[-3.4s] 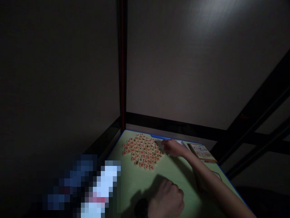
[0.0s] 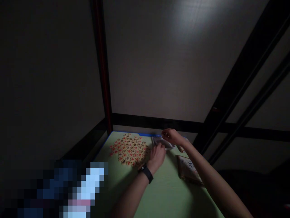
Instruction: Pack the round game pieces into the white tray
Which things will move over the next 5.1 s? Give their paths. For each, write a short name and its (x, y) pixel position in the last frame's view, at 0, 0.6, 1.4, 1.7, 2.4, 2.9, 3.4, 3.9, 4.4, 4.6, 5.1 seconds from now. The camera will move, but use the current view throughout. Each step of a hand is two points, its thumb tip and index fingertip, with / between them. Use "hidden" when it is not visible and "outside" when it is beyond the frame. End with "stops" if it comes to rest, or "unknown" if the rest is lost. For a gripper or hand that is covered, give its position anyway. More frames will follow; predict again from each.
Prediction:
white tray: (159, 144) (167, 177) (168, 185) (168, 185) (168, 185) (168, 185) (168, 185) (165, 185) (166, 182) stops
round wooden game piece: (163, 135) (174, 148) (165, 158) (165, 157) (159, 164) (158, 164) (160, 163) (157, 168) (154, 168) stops
left hand: (164, 151)/(165, 149) (159, 193)/(163, 195) (160, 174)/(158, 169) (158, 171)/(158, 167) (154, 170)/(156, 168) (154, 170)/(156, 168) (155, 174)/(157, 169) (153, 176)/(156, 170) (155, 175)/(156, 169) stops
right hand: (163, 136)/(160, 136) (175, 151)/(172, 148) (165, 161)/(163, 159) (165, 160)/(163, 157) (157, 166)/(156, 164) (157, 166)/(156, 164) (159, 166)/(156, 162) (157, 171)/(155, 167) (156, 172)/(153, 166) (158, 172)/(154, 166) (159, 174)/(154, 167)

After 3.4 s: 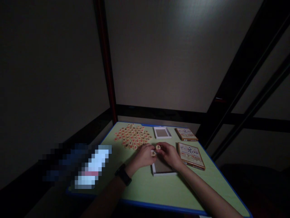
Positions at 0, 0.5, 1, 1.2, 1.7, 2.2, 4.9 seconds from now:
round wooden game piece: (158, 147) (155, 152) stops
right hand: (157, 150)/(155, 146) (156, 154)/(153, 151) (155, 155)/(153, 151) (157, 156)/(153, 151) (158, 157)/(153, 152) (164, 146)/(160, 141) (131, 124)/(129, 125)

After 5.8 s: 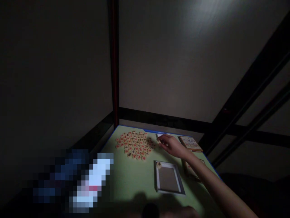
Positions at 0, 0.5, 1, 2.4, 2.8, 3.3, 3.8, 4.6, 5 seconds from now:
round wooden game piece: (159, 142) (160, 164) (163, 168) (163, 166) (166, 165) (165, 166) (162, 166) (162, 166) hidden
right hand: (159, 144)/(156, 142) (164, 169)/(163, 166) (166, 171)/(165, 170) (169, 168)/(167, 164) (170, 169)/(165, 166) (167, 169)/(163, 166) (163, 168)/(162, 164) (164, 168)/(163, 164) (166, 169)/(163, 170)

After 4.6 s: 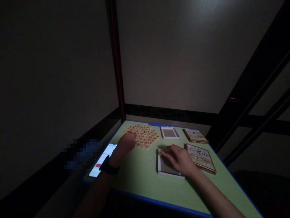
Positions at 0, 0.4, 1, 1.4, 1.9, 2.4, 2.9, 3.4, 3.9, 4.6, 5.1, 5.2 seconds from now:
round wooden game piece: hidden hidden hidden hidden hidden (168, 145) (167, 145) (170, 146) (171, 146) (161, 159) stops
round wooden game piece: hidden hidden hidden hidden hidden (165, 144) (164, 145) (161, 150) (161, 149) (156, 146) stops
left hand: (134, 141)/(136, 140) (134, 126)/(136, 126) (139, 127)/(140, 125) (137, 128)/(140, 127) (138, 128)/(140, 126) (165, 145)/(168, 144) (165, 150)/(166, 145) (160, 152)/(163, 149) (160, 150)/(161, 148) (156, 148)/(157, 145) stops
right hand: (165, 154)/(165, 151) (165, 154)/(164, 155) (167, 153)/(167, 158) (167, 153)/(167, 158) (167, 152)/(167, 158) (167, 150)/(166, 141) (168, 149)/(164, 142) (170, 148)/(166, 142) (168, 148)/(167, 145) (161, 160)/(158, 159) stops

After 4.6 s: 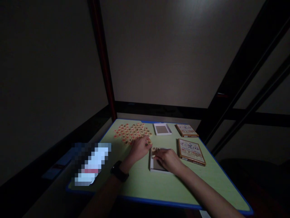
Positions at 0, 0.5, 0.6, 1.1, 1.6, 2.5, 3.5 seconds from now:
round wooden game piece: (149, 143) (149, 143) (150, 143) (153, 144) (154, 151) (153, 154) hidden
left hand: (149, 145)/(150, 143) (149, 146)/(150, 143) (149, 146)/(150, 143) (155, 149)/(155, 145) (156, 158)/(156, 145) (156, 159)/(156, 151) (155, 151)/(156, 147)
right hand: (154, 157)/(151, 157) (156, 158)/(151, 156) (156, 157)/(151, 156) (158, 150)/(153, 145) (158, 153)/(153, 150) (157, 157)/(152, 155) (166, 148)/(163, 147)

